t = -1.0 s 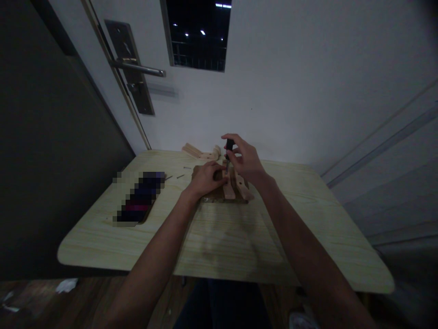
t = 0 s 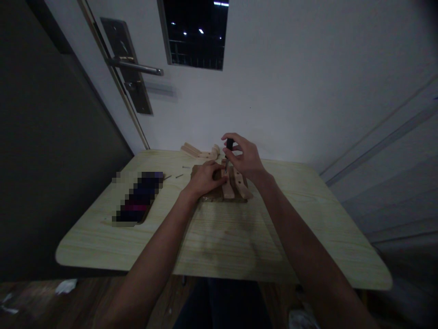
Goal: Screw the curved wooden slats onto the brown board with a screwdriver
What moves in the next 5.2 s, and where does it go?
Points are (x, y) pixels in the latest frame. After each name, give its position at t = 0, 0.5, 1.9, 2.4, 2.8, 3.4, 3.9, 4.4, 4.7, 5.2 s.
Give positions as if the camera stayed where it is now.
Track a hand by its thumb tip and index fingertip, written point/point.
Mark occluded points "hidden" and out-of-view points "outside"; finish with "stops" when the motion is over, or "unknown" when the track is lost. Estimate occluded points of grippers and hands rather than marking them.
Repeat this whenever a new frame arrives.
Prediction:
black-handled screwdriver: (229, 148) (228, 148) (231, 153) (231, 150) (232, 150) (231, 151) (231, 150) (231, 150) (235, 152) (244, 146)
right hand: (226, 150)/(222, 141) (222, 152)/(220, 141) (222, 167)/(224, 164) (224, 165)/(223, 163) (226, 165)/(224, 162) (226, 166)/(222, 162) (225, 167)/(223, 164) (221, 165)/(223, 165) (223, 162)/(226, 163) (226, 154)/(234, 145)

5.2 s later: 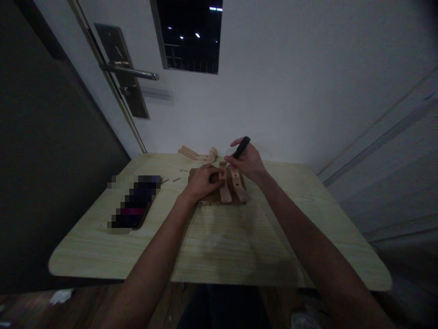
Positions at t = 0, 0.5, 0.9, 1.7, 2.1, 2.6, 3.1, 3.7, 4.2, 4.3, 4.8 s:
black-handled screwdriver: (241, 148) (236, 144) (232, 151) (233, 153) (232, 153) (229, 151) (226, 154) stops
right hand: (223, 157)/(231, 148) (226, 151)/(230, 162) (221, 159)/(228, 162) (221, 157)/(228, 162) (219, 159)/(229, 162) (218, 152)/(225, 153) (222, 144)/(218, 146) (222, 148)/(221, 146) (220, 149)/(219, 144) (221, 146)/(217, 142) (224, 153)/(224, 143)

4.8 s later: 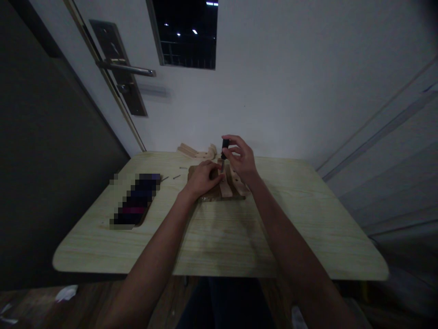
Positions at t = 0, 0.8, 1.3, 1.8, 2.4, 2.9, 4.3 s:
right hand: (222, 149)/(222, 139) (227, 150)/(224, 137) (226, 151)/(229, 139) (224, 151)/(221, 141) (220, 149)/(215, 144) stops

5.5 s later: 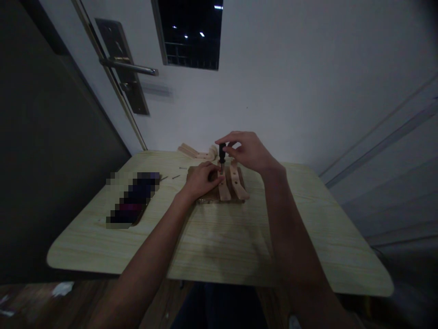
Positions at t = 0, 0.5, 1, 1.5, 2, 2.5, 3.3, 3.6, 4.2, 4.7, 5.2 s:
right hand: (225, 150)/(216, 147) (219, 152)/(223, 148) (224, 149)/(217, 146) (227, 149)/(214, 146) (225, 150)/(217, 147) (223, 150)/(211, 147) (222, 152)/(217, 148) (220, 152)/(225, 151) (224, 152)/(214, 146) (219, 155)/(221, 152) (227, 150)/(221, 146)

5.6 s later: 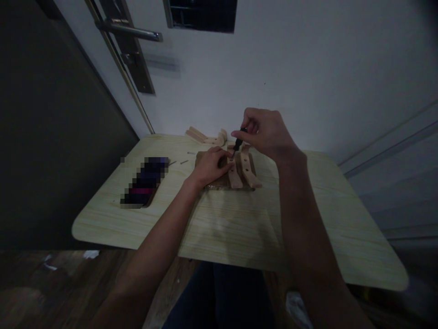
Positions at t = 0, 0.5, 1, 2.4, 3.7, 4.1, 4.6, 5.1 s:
left hand: (234, 164)/(232, 159) (233, 163)/(231, 159) (233, 163)/(231, 158) (233, 164)/(231, 158) (234, 163)/(231, 159) (233, 164)/(230, 159) (233, 161)/(231, 159) (233, 154)/(229, 141)
right hand: (231, 135)/(236, 131) (237, 135)/(231, 129) (232, 134)/(234, 131) (233, 134)/(231, 135) (241, 134)/(232, 129) (233, 134)/(235, 131) (231, 136)/(241, 136) (223, 134)/(238, 134)

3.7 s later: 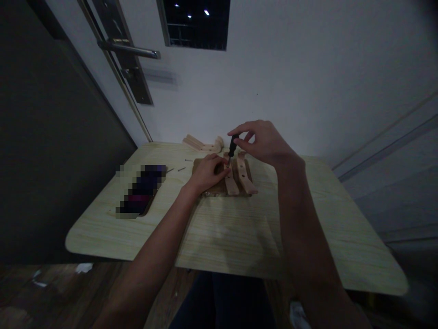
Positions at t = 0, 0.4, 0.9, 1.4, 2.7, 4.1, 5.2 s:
left hand: (231, 169)/(228, 165) (230, 170)/(227, 165) (230, 168)/(228, 165) (230, 160)/(225, 148) (231, 159)/(227, 150) (231, 158)/(227, 152) (230, 173)/(228, 160)
right hand: (237, 141)/(228, 136) (230, 141)/(231, 139) (227, 143)/(237, 143) (219, 142)/(234, 141) (233, 147)/(228, 143) (231, 145)/(227, 143) (242, 144)/(222, 139)

